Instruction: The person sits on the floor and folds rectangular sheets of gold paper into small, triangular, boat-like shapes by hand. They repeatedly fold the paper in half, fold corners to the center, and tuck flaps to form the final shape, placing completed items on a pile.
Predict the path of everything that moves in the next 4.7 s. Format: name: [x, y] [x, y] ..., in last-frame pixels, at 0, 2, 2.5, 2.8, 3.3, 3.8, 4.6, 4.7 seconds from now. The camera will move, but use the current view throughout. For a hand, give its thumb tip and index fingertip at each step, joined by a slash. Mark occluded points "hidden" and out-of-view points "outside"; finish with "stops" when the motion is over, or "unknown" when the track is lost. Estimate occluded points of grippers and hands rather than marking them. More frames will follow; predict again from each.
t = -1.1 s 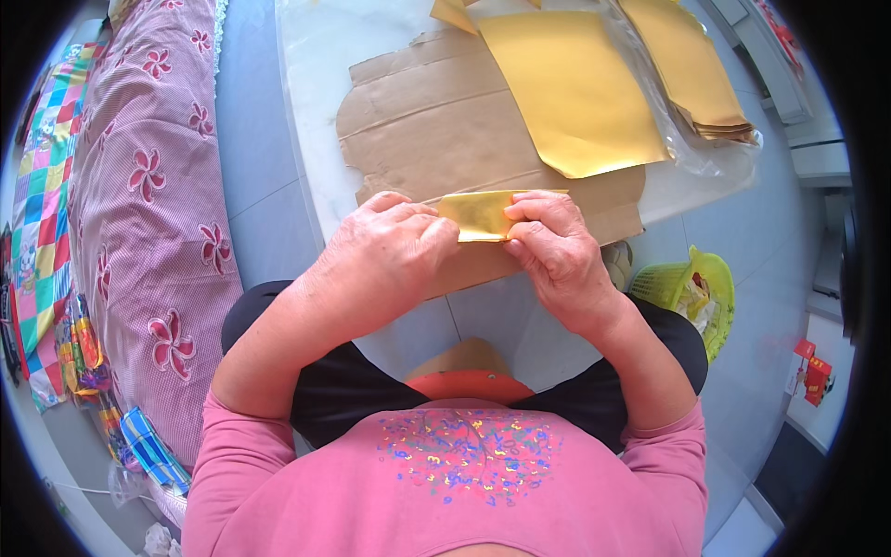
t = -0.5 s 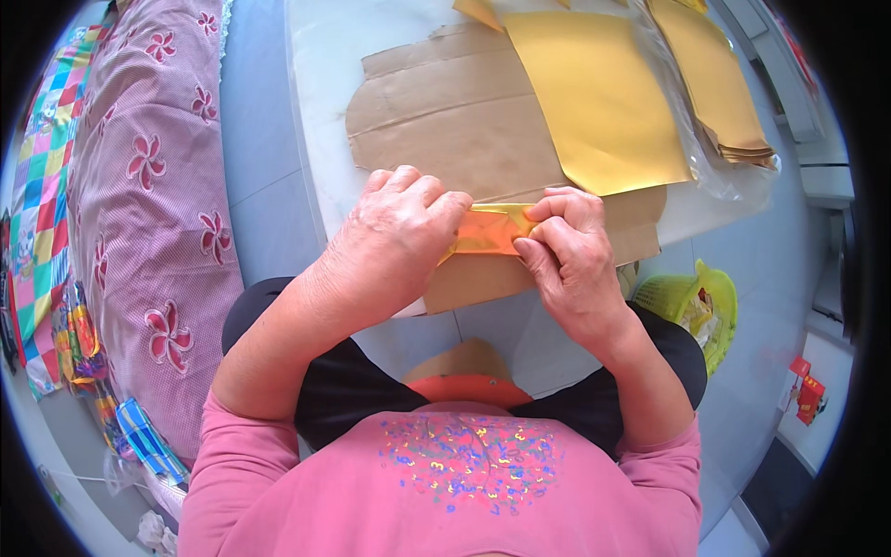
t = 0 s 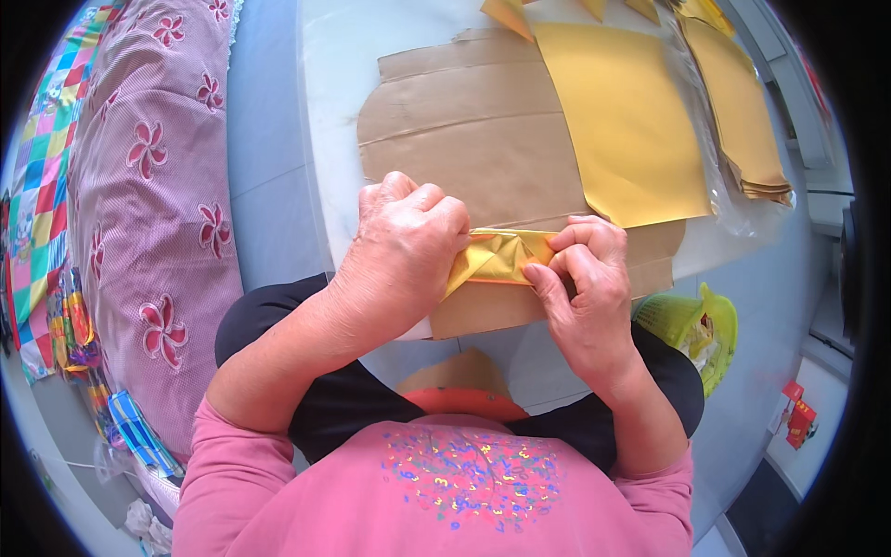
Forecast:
folded gold paper boat: [494, 258] [495, 257] [496, 258] [498, 256] [502, 255] [514, 249] stops
left hand: [454, 237]/[454, 237] [454, 237]/[453, 237] [453, 233]/[452, 235] [458, 241]/[465, 233] [464, 277]/[494, 233] [500, 339]/[511, 222] unknown

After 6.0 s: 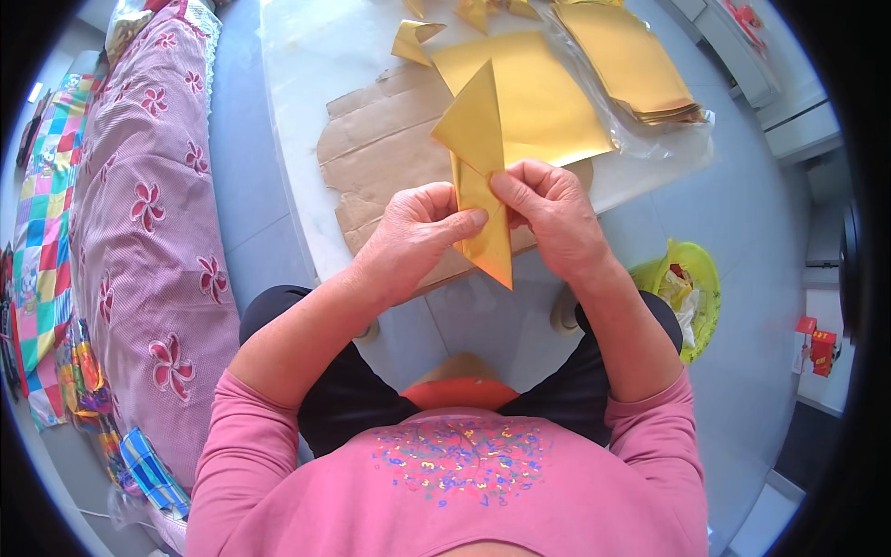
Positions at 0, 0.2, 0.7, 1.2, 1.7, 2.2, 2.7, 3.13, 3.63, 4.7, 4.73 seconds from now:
folded gold paper boat: [479, 174] [485, 166] [517, 156] [505, 169] [493, 149] [493, 127] [502, 121] [510, 125] [516, 133] [502, 141] [503, 144]
left hand: [486, 211]/[493, 205] [480, 216]/[478, 218] [460, 189]/[460, 139] [477, 235]/[491, 222] [466, 210]/[481, 197] [478, 188]/[485, 179] [488, 205]/[494, 191] [487, 205]/[490, 195] [489, 197]/[463, 150] [480, 187]/[482, 193] [480, 188]/[481, 193]
right hand: [499, 174]/[489, 190] [502, 182]/[497, 193] [532, 155]/[532, 172] [519, 171]/[522, 194] [530, 221]/[519, 166] [523, 183]/[514, 177] [549, 168]/[536, 171] [538, 168]/[531, 177] [529, 172]/[528, 178] [524, 168]/[522, 162] [528, 165]/[522, 159]

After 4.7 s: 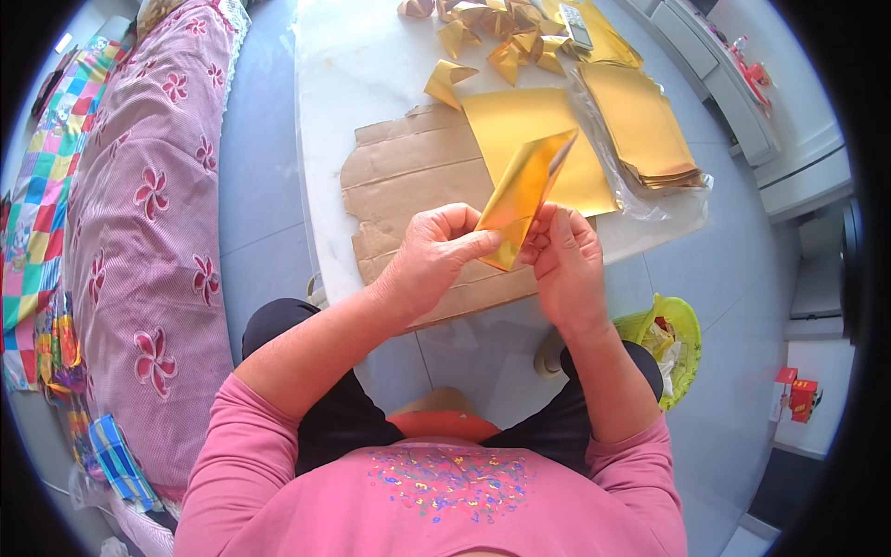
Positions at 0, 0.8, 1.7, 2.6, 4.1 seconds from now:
folded gold paper boat: [523, 198] [528, 218] [484, 279] [499, 253] [496, 261]
left hand: [497, 236]/[497, 240] [503, 251]/[513, 235] [492, 253]/[501, 256] [495, 261]/[493, 257] [490, 268]/[493, 264]
right hand: [544, 220]/[538, 213] [516, 235]/[511, 233] [511, 265]/[511, 256] [516, 244]/[514, 255] [513, 265]/[509, 268]

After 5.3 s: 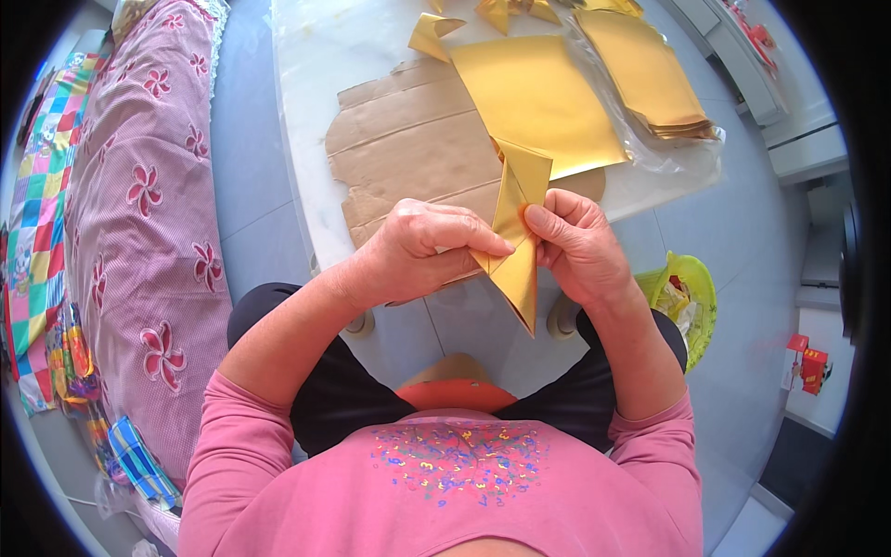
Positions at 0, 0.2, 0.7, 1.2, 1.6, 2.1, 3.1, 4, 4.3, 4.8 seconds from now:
folded gold paper boat: [515, 234] [518, 235] [506, 193] [517, 154] [522, 156] [527, 163] [523, 166] [506, 168] stops
left hand: [482, 260]/[502, 249] [487, 265]/[498, 255] [474, 228]/[484, 219] [492, 217]/[505, 205] [498, 220]/[506, 210] [505, 223]/[506, 211] [497, 210]/[478, 171] [481, 188]/[483, 198] stops
right hand: [535, 204]/[530, 218] [535, 205]/[528, 219] [535, 249]/[535, 191] [557, 213]/[540, 202] [565, 196]/[553, 204] [558, 195]/[546, 204] [537, 204]/[537, 205] [503, 219]/[506, 216] [507, 215]/[509, 208] [497, 224]/[498, 223]

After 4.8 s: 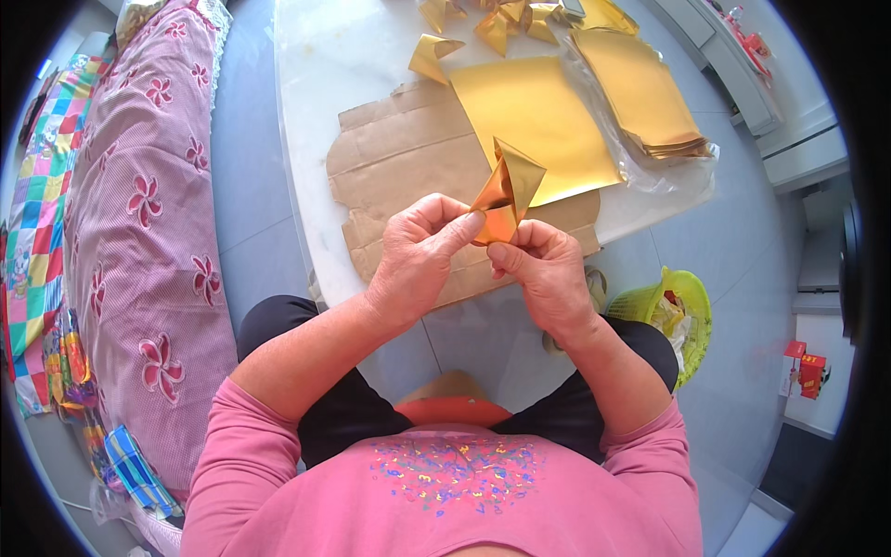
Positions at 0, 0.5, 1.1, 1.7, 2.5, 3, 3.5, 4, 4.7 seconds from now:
folded gold paper boat: [505, 195] [506, 225] [514, 212] [484, 247] [477, 225] [497, 241] [505, 276] [498, 300] [510, 275]
left hand: [477, 214]/[478, 224] [485, 229]/[478, 232] [506, 253]/[509, 242] [493, 252]/[501, 241] [487, 237]/[500, 212] [487, 252]/[498, 243] [497, 259]/[493, 250] [476, 265]/[485, 259] [472, 236]/[479, 243]
right hand: [493, 248]/[495, 246] [518, 230]/[508, 223] [525, 220]/[522, 215] [485, 265]/[480, 247] [504, 250]/[516, 242] [516, 247]/[515, 240] [508, 261]/[504, 258] [527, 272]/[524, 271] [556, 250]/[521, 233]

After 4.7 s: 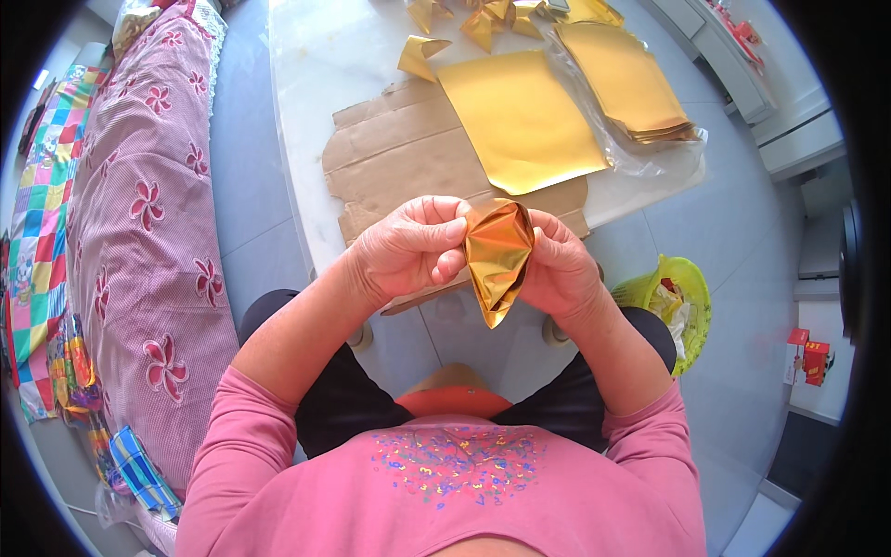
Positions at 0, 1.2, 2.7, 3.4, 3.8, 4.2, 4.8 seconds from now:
folded gold paper boat: [498, 258] hidden [346, 6] stops
gold paper sheet with white back: [521, 120] [521, 120] [502, 165] [453, 182] [458, 175] [457, 173] [431, 105]
left hand: [459, 220]/[467, 226] [428, 33]/[434, 43] [398, 195]/[408, 158] [374, 176]/[360, 149] [370, 186]/[357, 147] [394, 206]/[391, 158] [417, 146]/[437, 142]
right hand: [541, 230]/[506, 215] [568, 171]/[530, 170] [485, 266]/[488, 256] [528, 251]/[524, 256] [553, 232]/[535, 205] [547, 234]/[532, 210] [506, 218]/[577, 147]

